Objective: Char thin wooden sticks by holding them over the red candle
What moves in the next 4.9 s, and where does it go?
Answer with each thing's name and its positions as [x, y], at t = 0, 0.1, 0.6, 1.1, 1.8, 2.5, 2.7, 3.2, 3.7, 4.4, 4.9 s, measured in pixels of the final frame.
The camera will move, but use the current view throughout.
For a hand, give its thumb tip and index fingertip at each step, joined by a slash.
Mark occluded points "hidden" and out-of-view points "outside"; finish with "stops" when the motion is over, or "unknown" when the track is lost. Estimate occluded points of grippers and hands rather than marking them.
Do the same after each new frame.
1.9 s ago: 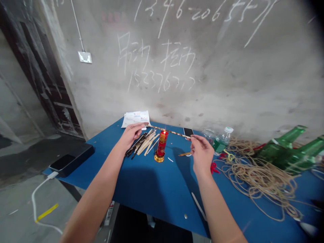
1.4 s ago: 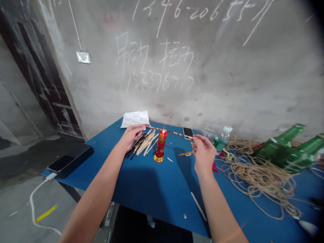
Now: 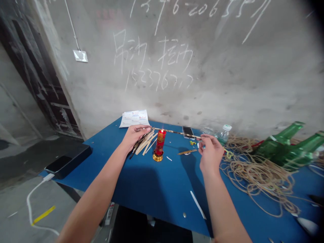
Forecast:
thin partly charred wooden stick: [175, 132] [176, 132] [178, 132] [177, 133] [169, 131] [165, 131] [163, 130] [161, 129] [160, 129] [172, 130] [178, 131]
left hand: [151, 129]/[151, 128] [151, 129]/[152, 128] [153, 129]/[153, 128] [153, 127]/[152, 129] [145, 123]/[144, 128] [142, 124]/[144, 122] [141, 123]/[143, 121] [140, 122]/[141, 120] [138, 121]/[140, 117] [149, 126]/[149, 124] [152, 128]/[153, 126]
right hand: [202, 137]/[202, 136] [202, 137]/[202, 136] [205, 136]/[205, 136] [204, 135]/[204, 135] [194, 135]/[193, 134] [188, 137]/[188, 136] [186, 137]/[186, 135] [183, 138]/[183, 136] [181, 137]/[181, 135] [200, 133]/[198, 130] [209, 133]/[209, 132]

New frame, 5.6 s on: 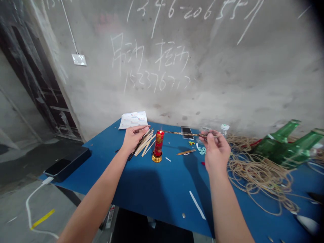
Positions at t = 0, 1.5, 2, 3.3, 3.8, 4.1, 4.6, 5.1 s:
thin partly charred wooden stick: [180, 133] [180, 134] [178, 133] [175, 133] [173, 133] [173, 133] [171, 132] [170, 132]
right hand: [209, 134]/[210, 132] [208, 134]/[209, 132] [206, 134]/[206, 132] [200, 134]/[200, 133] [198, 134]/[197, 132] [197, 134]/[197, 132] [196, 134]/[195, 133] [194, 134]/[193, 133]

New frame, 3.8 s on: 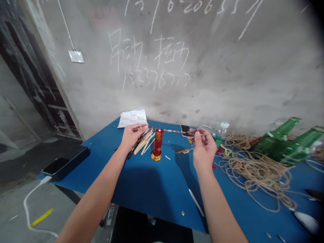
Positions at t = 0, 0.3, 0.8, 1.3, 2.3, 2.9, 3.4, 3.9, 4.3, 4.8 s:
thin partly charred wooden stick: [173, 131] [172, 131] [171, 130] [169, 130] [166, 130] [165, 130] [164, 130] [162, 129] stops
left hand: [148, 127]/[148, 126] [148, 127]/[148, 126] [146, 126]/[147, 124] [145, 125]/[145, 123] [142, 123]/[142, 122] [141, 122]/[141, 121] [140, 122]/[140, 121] [138, 121]/[140, 120] [135, 120]/[139, 119] [134, 121]/[139, 117]
right hand: [198, 132]/[197, 130] [197, 132]/[197, 130] [195, 132]/[195, 131] [193, 132]/[193, 131] [189, 133]/[188, 131] [187, 133]/[186, 132] [184, 134]/[183, 132] [182, 134]/[181, 133] [180, 135]/[179, 134] [178, 135]/[177, 133]

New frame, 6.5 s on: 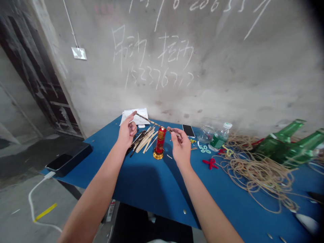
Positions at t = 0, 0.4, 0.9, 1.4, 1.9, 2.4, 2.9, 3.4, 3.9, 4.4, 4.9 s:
thin partly charred wooden stick: [156, 125] [155, 124] [158, 124] [155, 124] [152, 123] [150, 124] [150, 124] [146, 123] [143, 122] stops
left hand: [134, 117]/[137, 112] [137, 117]/[135, 112] [138, 118]/[137, 115] [135, 117]/[134, 114] [135, 117]/[132, 111] [139, 119]/[135, 112] [136, 117]/[132, 113] [133, 117]/[130, 113] [131, 116]/[128, 113] [130, 116]/[127, 113] [129, 115]/[126, 115]
right hand: [173, 132]/[172, 130] [175, 130]/[171, 129] [182, 128]/[175, 130] [180, 130]/[175, 130] [176, 132]/[171, 130] [173, 133]/[170, 131] [177, 131]/[174, 128] [181, 133]/[178, 130] stops

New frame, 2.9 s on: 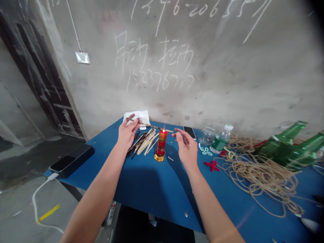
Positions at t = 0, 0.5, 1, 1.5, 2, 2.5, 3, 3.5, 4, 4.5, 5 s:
thin partly charred wooden stick: [151, 126] [148, 125] [145, 125] [144, 124] [144, 125] [145, 124] [145, 125] [146, 125] [148, 125] [151, 126] [151, 126]
left hand: [138, 119]/[134, 115] [135, 119]/[131, 115] [133, 118]/[130, 115] [132, 118]/[129, 115] [131, 118]/[128, 118] [132, 118]/[130, 118] [133, 118]/[130, 120] [133, 118]/[131, 120] [135, 119]/[133, 119] [138, 119]/[135, 120] [139, 119]/[136, 120]
right hand: [178, 133]/[175, 130] [183, 135]/[179, 132] [184, 135]/[180, 132] [184, 135]/[180, 132] [184, 135]/[181, 132] [184, 135]/[180, 132] [184, 135]/[181, 132] [184, 135]/[181, 132] [185, 135]/[181, 132] [192, 134]/[186, 132] [194, 133]/[188, 133]

